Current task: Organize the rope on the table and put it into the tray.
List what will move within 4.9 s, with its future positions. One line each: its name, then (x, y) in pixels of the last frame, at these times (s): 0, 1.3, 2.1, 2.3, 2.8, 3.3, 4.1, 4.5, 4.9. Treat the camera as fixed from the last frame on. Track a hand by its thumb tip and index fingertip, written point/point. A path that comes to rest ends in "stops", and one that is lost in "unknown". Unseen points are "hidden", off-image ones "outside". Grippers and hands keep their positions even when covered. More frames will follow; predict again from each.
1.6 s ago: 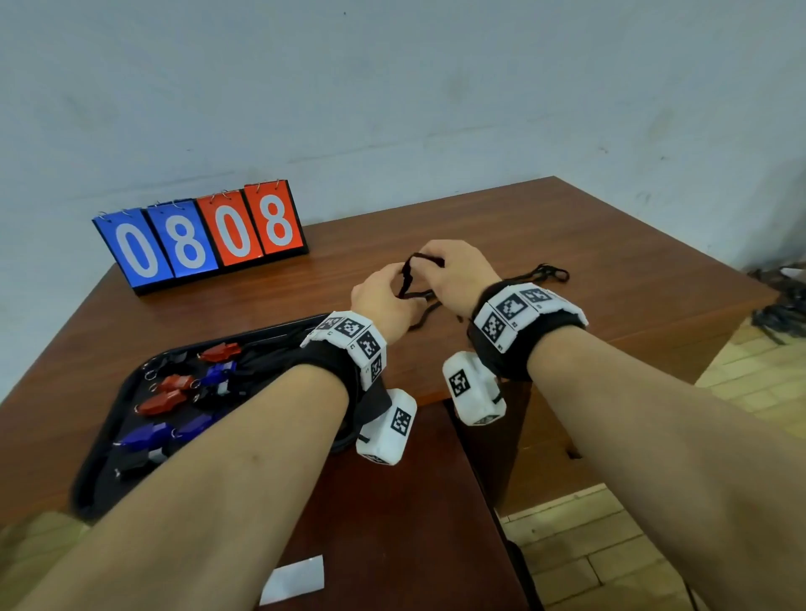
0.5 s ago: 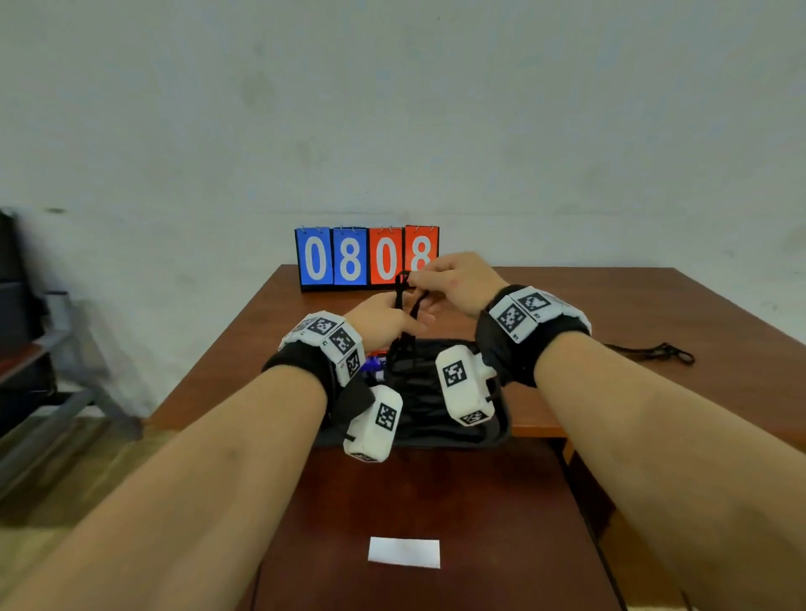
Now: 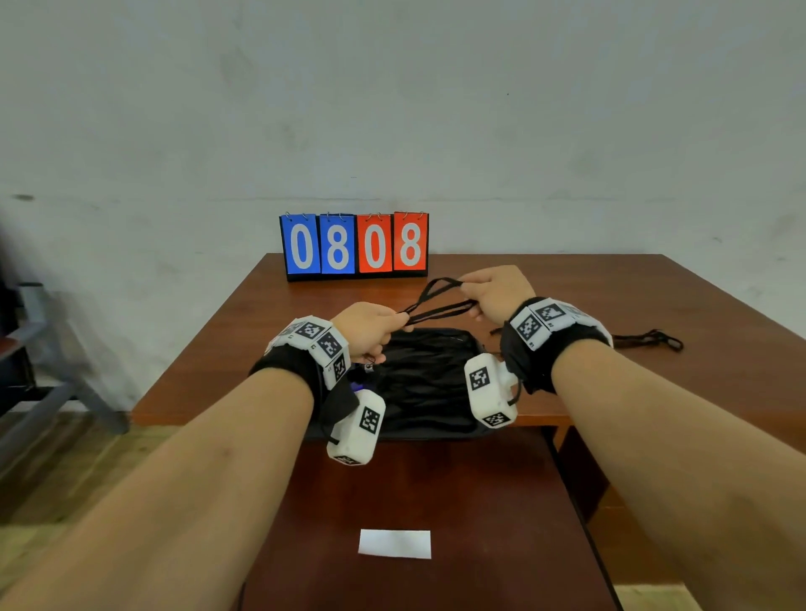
black rope: (435, 300) (433, 414) hidden hidden hidden hidden hidden hidden hidden
black rope: hidden (595, 347) (595, 347) (595, 347) (595, 340) (578, 333) (456, 276) (393, 299) (425, 285)
left hand: (405, 316)/(412, 333) (393, 416)/(386, 411) (477, 337)/(488, 348) (517, 334)/(528, 340) (536, 342)/(539, 342) (560, 358)/(564, 325) (414, 268)/(422, 277) (393, 271)/(398, 282) (407, 276)/(409, 282)
right hand: (464, 284)/(456, 282) (473, 418)/(477, 409) (543, 367)/(538, 375) (563, 371)/(557, 357) (587, 381)/(594, 390) (569, 309)/(557, 310) (480, 272)/(465, 264) (390, 294)/(383, 294) (418, 299)/(419, 305)

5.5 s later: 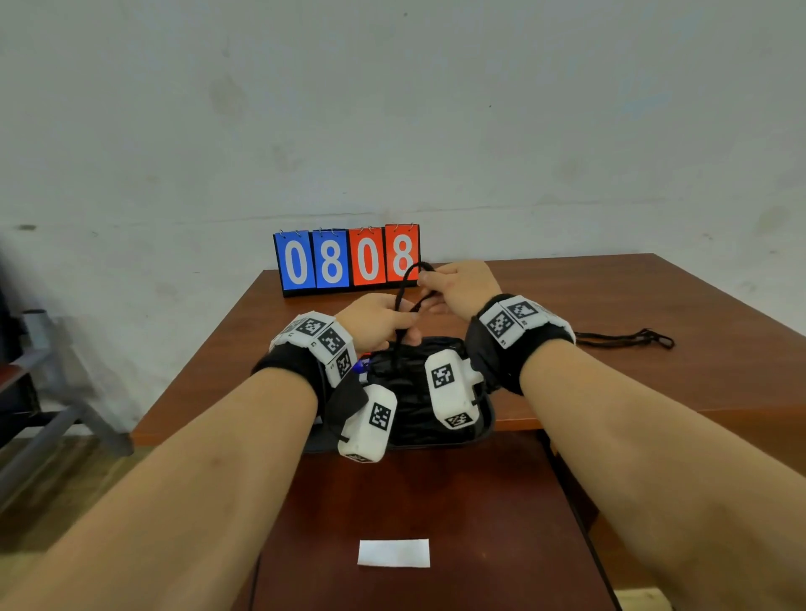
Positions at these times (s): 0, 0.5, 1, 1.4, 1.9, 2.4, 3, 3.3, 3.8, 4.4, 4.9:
black rope: (407, 287) (421, 314) (425, 335) (430, 341) hidden hidden hidden hidden hidden hidden hidden
black rope: hidden hidden hidden hidden (584, 335) (584, 335) (529, 332) (541, 324) (550, 306) (446, 275) (387, 315)
left hand: (419, 317)/(423, 320) (385, 322)/(400, 329) (389, 340)/(398, 340) (391, 354)/(394, 360) (446, 323)/(449, 331) (490, 319)/(498, 326) (521, 346)/(513, 334) (532, 353)/(530, 361) (522, 285)/(512, 311) (395, 285)/(391, 317) (380, 335)/(393, 354)
right hand: (421, 273)/(419, 287) (455, 309)/(445, 298) (465, 329)/(463, 326) (459, 346)/(456, 349) (521, 333)/(518, 336) (550, 340)/(540, 327) (539, 335)/(534, 337) (551, 318)/(546, 320) (565, 309)/(550, 308) (466, 267)/(451, 266) (396, 284)/(391, 296)

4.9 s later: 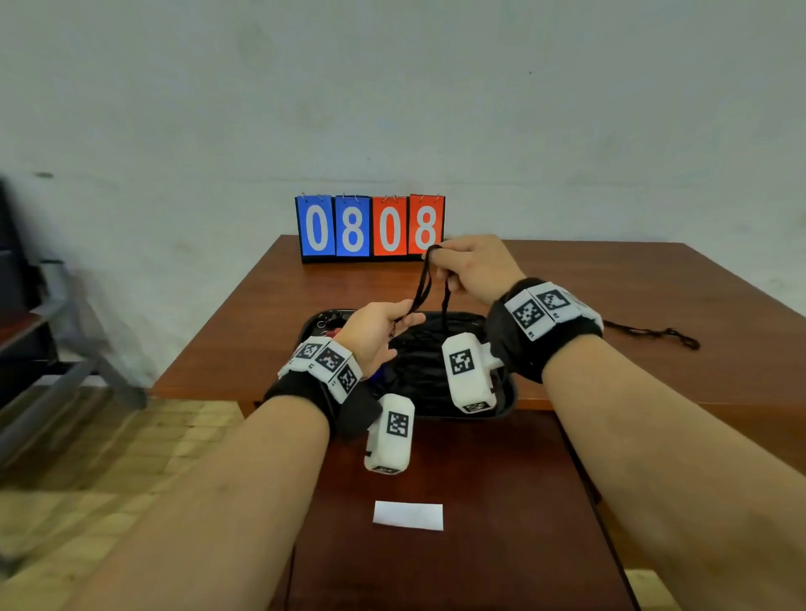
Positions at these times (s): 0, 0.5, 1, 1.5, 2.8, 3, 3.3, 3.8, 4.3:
black rope: (424, 282) (449, 287) (447, 297) (450, 306) (451, 319) (450, 328) (449, 336) hidden hidden
left hand: (410, 304)/(424, 324) (427, 306)/(414, 326) (398, 298)/(401, 313) (398, 309)/(402, 321) (396, 323)/(406, 322) (398, 326)/(405, 331) (401, 337)/(404, 340) (405, 320)/(407, 325) (538, 305)/(538, 308)
right hand: (432, 252)/(426, 265) (472, 261)/(448, 255) (492, 295)/(477, 289) (496, 300)/(486, 300) (504, 326)/(491, 325) (493, 336)/(486, 335) (492, 345)/(487, 348) (519, 324)/(505, 330) (596, 341)/(583, 344)

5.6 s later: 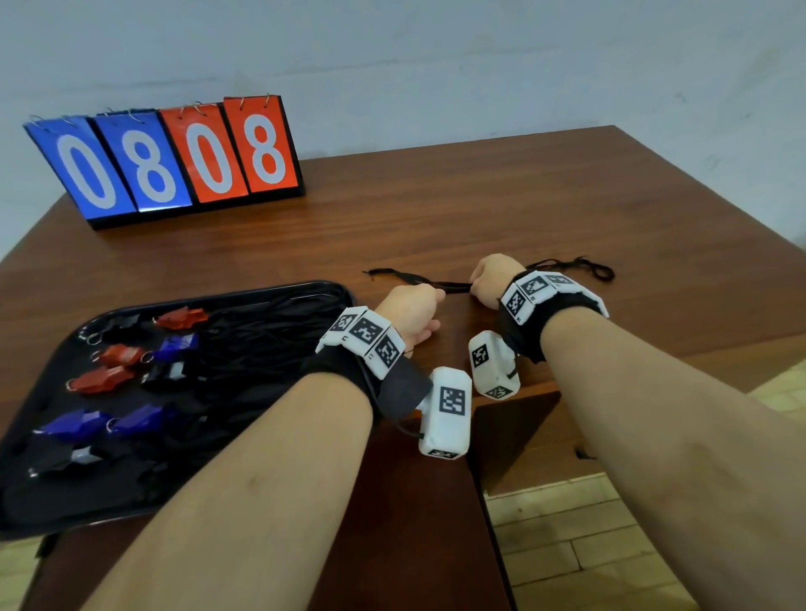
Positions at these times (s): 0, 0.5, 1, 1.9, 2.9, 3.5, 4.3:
black rope: (458, 287) (463, 292) (460, 310) (205, 327) (153, 302) (198, 301) (243, 307)
left hand: (440, 289)/(427, 292) (439, 294)/(429, 294) (433, 316)/(434, 314) (177, 370)/(185, 288) (102, 281)/(77, 362) (132, 306)/(106, 381) (134, 336)/(161, 338)
right hand: (475, 285)/(475, 292) (483, 288)/(471, 281) (478, 321)/(486, 326) (140, 278)/(132, 289) (148, 225)/(127, 225) (241, 240)/(211, 252) (319, 295)/(303, 288)

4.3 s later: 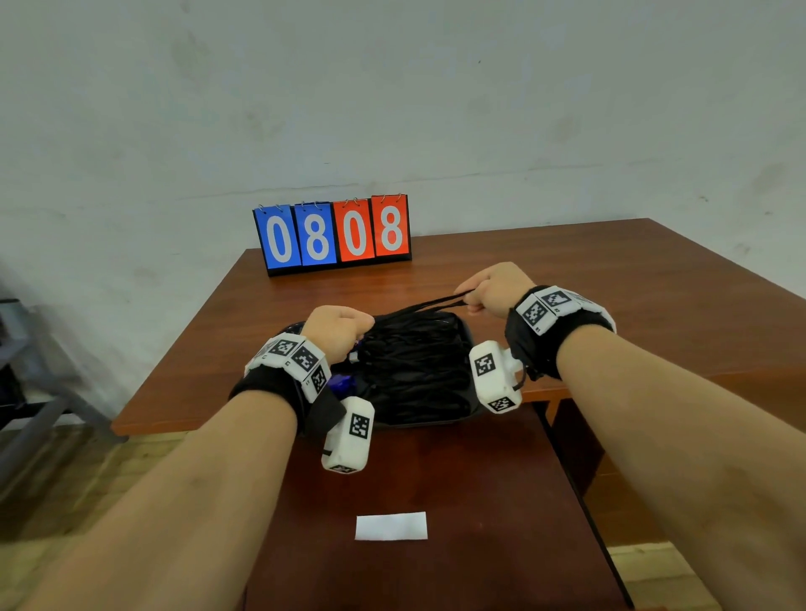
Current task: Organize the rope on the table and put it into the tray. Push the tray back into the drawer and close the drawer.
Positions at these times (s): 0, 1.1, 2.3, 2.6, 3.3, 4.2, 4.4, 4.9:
black rope: (422, 306) (415, 349) (413, 357) hidden hidden hidden hidden hidden
left hand: (366, 316)/(374, 321) (363, 356)/(370, 355) (365, 356)/(363, 359) (364, 333)/(368, 341) (334, 292)/(334, 297) (305, 356)/(270, 360) (310, 355)/(278, 362) (315, 354)/(272, 355)
right hand: (472, 299)/(459, 297) (472, 339)/(459, 347) (469, 344)/(465, 347) (472, 333)/(464, 342) (457, 299)/(447, 306) (440, 345)/(454, 352) (441, 345)/(454, 349) (434, 342)/(452, 344)

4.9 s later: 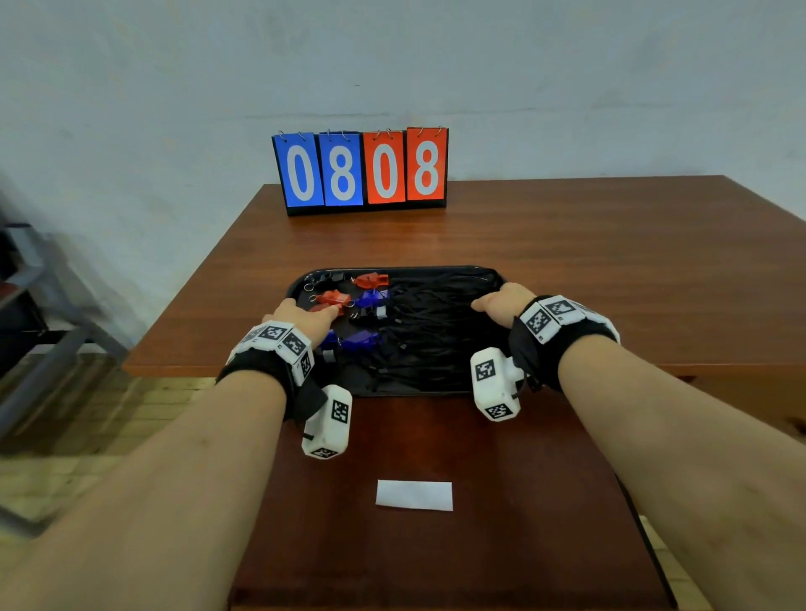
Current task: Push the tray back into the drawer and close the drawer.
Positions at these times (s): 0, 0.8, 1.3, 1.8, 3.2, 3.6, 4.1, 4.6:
black tray with whistles: (397, 330) (407, 377) (406, 457) (423, 517) (432, 482) (427, 486) (427, 482) (426, 445)
wide wooden desk drawer: (432, 491) (432, 491) (432, 491) (432, 491) (432, 491) (432, 491) (432, 491) (420, 472)
left hand: (339, 305)/(292, 302) (330, 343)/(278, 341) (302, 424)/(270, 422) (308, 488)/(275, 471) (359, 459)/(310, 440) (387, 485)/(343, 452) (393, 502)/(354, 467) (391, 453)/(363, 432)
right hand: (475, 302)/(493, 305) (498, 344)/(522, 340) (516, 413)/(534, 400) (529, 460)/(547, 439) (514, 459)/(527, 439) (493, 444)/(519, 429) (471, 445)/(497, 417) (461, 436)/(475, 407)

